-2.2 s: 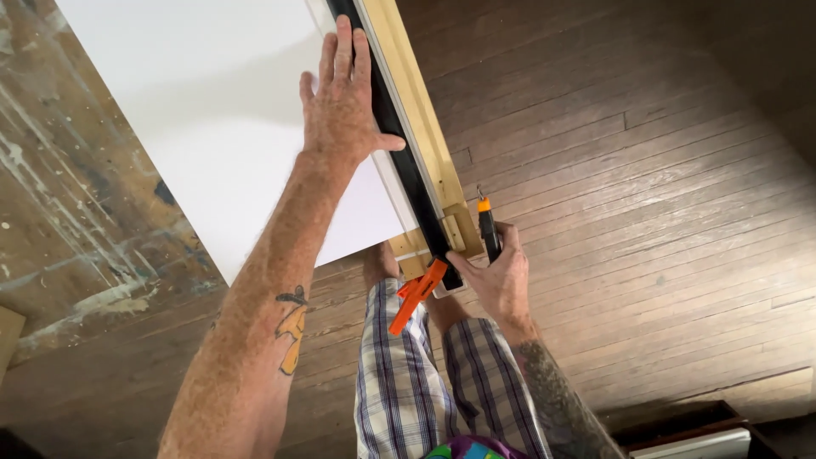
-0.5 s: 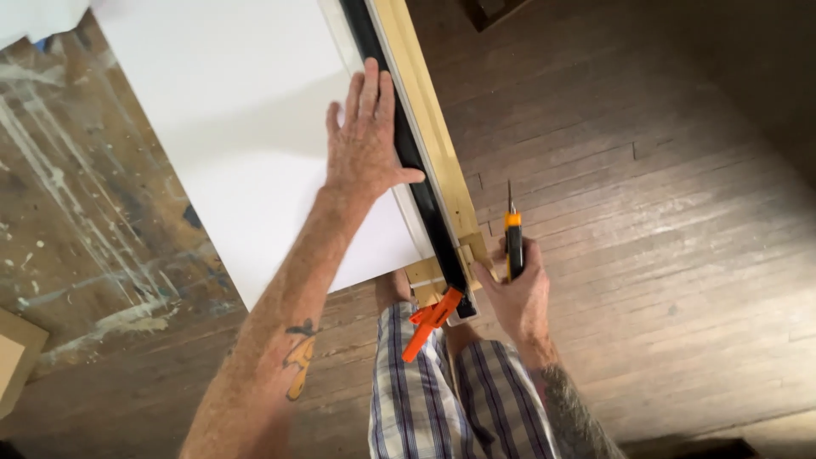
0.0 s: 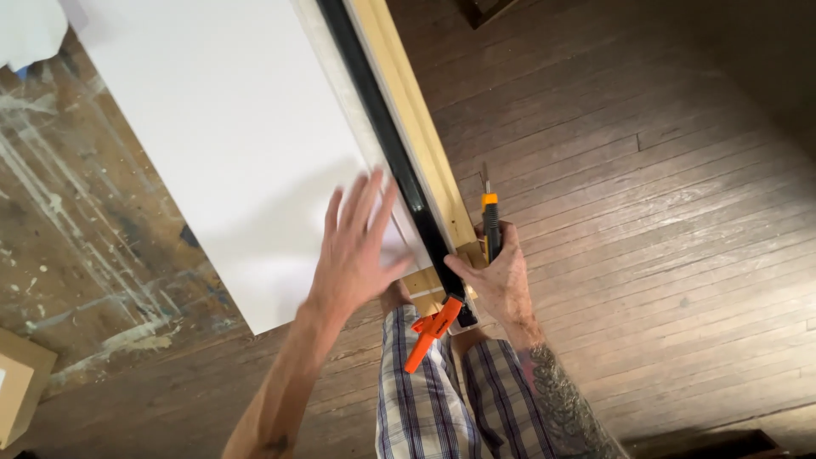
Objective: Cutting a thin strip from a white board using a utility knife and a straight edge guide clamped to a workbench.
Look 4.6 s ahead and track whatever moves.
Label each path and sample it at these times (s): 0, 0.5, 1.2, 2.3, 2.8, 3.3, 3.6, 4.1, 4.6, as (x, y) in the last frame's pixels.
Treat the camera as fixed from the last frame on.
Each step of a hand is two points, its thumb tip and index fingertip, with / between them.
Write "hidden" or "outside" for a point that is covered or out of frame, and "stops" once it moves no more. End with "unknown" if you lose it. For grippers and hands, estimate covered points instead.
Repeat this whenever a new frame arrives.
orange and black utility knife: (491, 219) (490, 229) (507, 233) (520, 265) (517, 262) (517, 260) (515, 257) (523, 255) (539, 256)
left hand: (411, 258)/(400, 182) (395, 283)/(420, 223) (403, 280)/(420, 223) (446, 285)/(454, 264) (443, 277)/(454, 261) (446, 265)/(451, 257) (444, 260)/(451, 255) (453, 252)/(446, 256) (456, 241)/(446, 251)
right hand: (446, 255)/(486, 230) (452, 268)/(484, 236) (479, 250)/(500, 229) (525, 288)/(519, 258) (517, 280)/(509, 251) (523, 279)/(511, 251) (518, 273)/(504, 247) (525, 272)/(505, 245) (544, 277)/(520, 252)

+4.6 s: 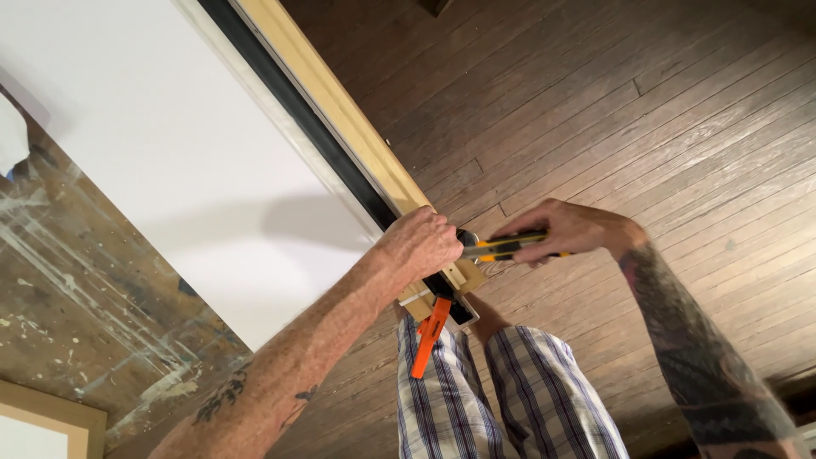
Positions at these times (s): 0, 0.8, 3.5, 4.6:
orange and black utility knife: (507, 245) (479, 238) (789, 372) outside
thin white strip: hidden hidden (324, 286) (378, 416)
left hand: (432, 244)/(423, 256) (433, 252)/(420, 262) outside unknown
right hand: (514, 265)/(491, 243) (457, 262)/(462, 252) (765, 396)/(796, 389) outside

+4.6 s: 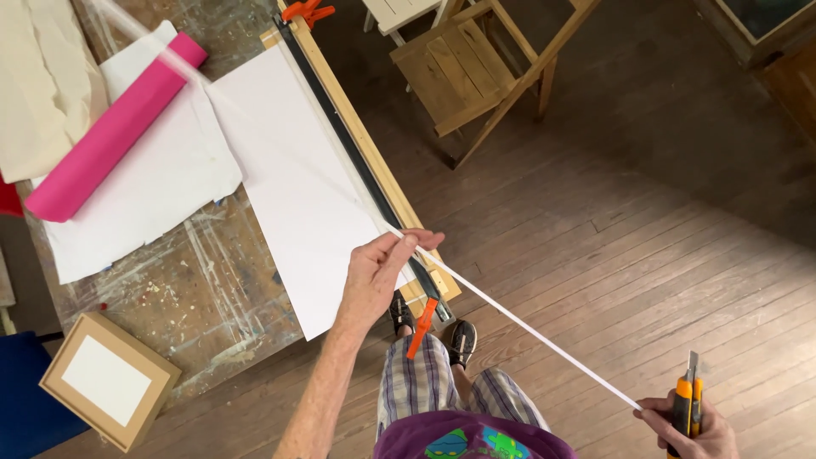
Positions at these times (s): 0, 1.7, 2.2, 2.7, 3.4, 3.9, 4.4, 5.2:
orange and black utility knife: (687, 402) hidden hidden (586, 369) (460, 345) (459, 283) (459, 250) (416, 175)
thin white strip: (405, 238) (310, 224) (289, 219) (324, 189) (212, 219) (190, 319) (121, 297) (169, 261)
large white board: (303, 191) (303, 191) (303, 191) (303, 191) (303, 191) (303, 191) (303, 191) (321, 185)
left hand: (413, 239)/(434, 236) (418, 345)/(458, 340) (392, 357)/(437, 343) (152, 110)/(203, 107) (148, 201)/(158, 165) (199, 326)/(198, 321) (194, 316)/(182, 328) (299, 242)/(276, 245)

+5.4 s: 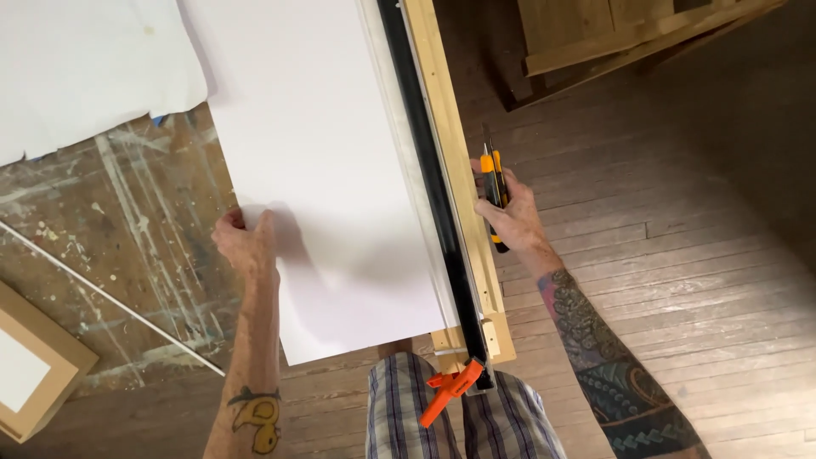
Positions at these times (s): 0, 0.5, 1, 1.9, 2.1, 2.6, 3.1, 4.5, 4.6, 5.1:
orange and black utility knife: (495, 189) (460, 80) (450, 40) (445, 1) (446, 0) (471, 56) (477, 126) (435, 36) (433, 36) (429, 28)
large white board: (321, 150) (316, 122) (314, 107) (313, 110) (315, 111) (312, 111) (323, 148) (322, 111) (323, 112) (312, 109)
left hand: (270, 213)/(237, 213) (255, 142)/(221, 136) (241, 106)/(208, 105) (239, 89)/(203, 87) (235, 90)/(205, 88) (258, 177)/(224, 169) (277, 189)/(233, 191) (260, 120)/(214, 116) (261, 119)/(214, 117) (397, 112)/(377, 15)
right hand: (474, 203)/(472, 182) (440, 111)/(451, 76) (432, 62)/(442, 29) (424, 23)/outside (428, 25)/outside (450, 85)/(457, 75) (464, 148)/(470, 138) (400, 46)/(434, 20) (397, 46)/(437, 16) (395, 45)/(433, 6)

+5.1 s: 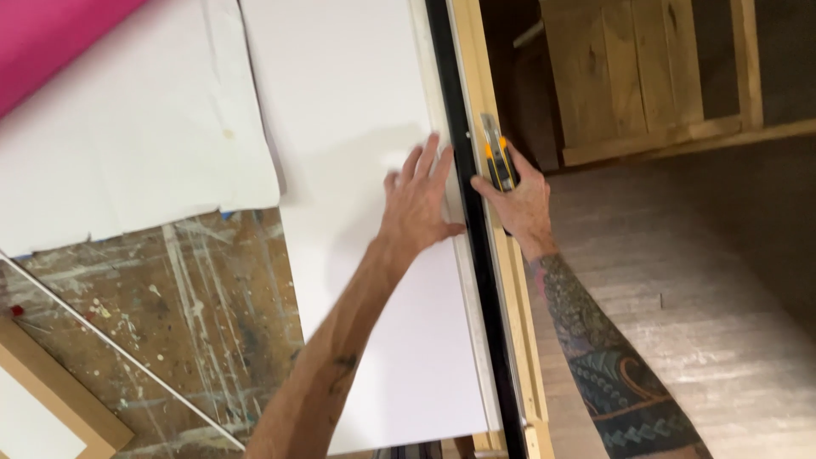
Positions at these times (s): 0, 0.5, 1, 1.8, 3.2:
orange and black utility knife: (500, 162) (503, 164) (503, 157) (500, 172) outside
left hand: (462, 232)/(452, 147) (481, 254)/(463, 148) (479, 242)/(466, 146) (454, 150)/(444, 40) (443, 111)/(447, 46)
right hand: (468, 177)/(503, 139) (478, 180)/(512, 146) (474, 172)/(505, 137) (471, 181)/(500, 152) outside

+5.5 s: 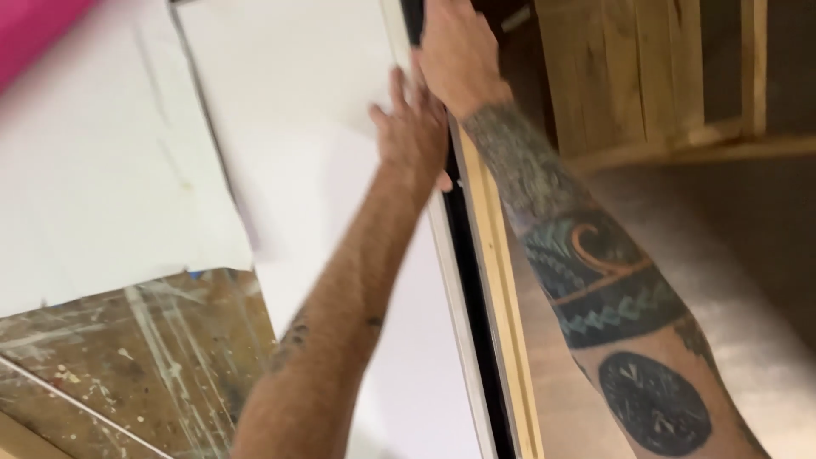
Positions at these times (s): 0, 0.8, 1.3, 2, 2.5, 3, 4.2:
orange and black utility knife: hidden outside outside outside outside (433, 1) (453, 88)
left hand: (446, 196)/(436, 81) (439, 193)/(440, 77) (443, 192)/(436, 76) (444, 191)/(434, 71) (444, 191)/(436, 68) (445, 189)/(432, 64) (446, 185)/(433, 58)
right hand: (435, 20)/outside (429, 17)/outside (433, 18)/outside (435, 23)/outside (438, 24)/outside (440, 50)/outside (456, 143)/(460, 75)

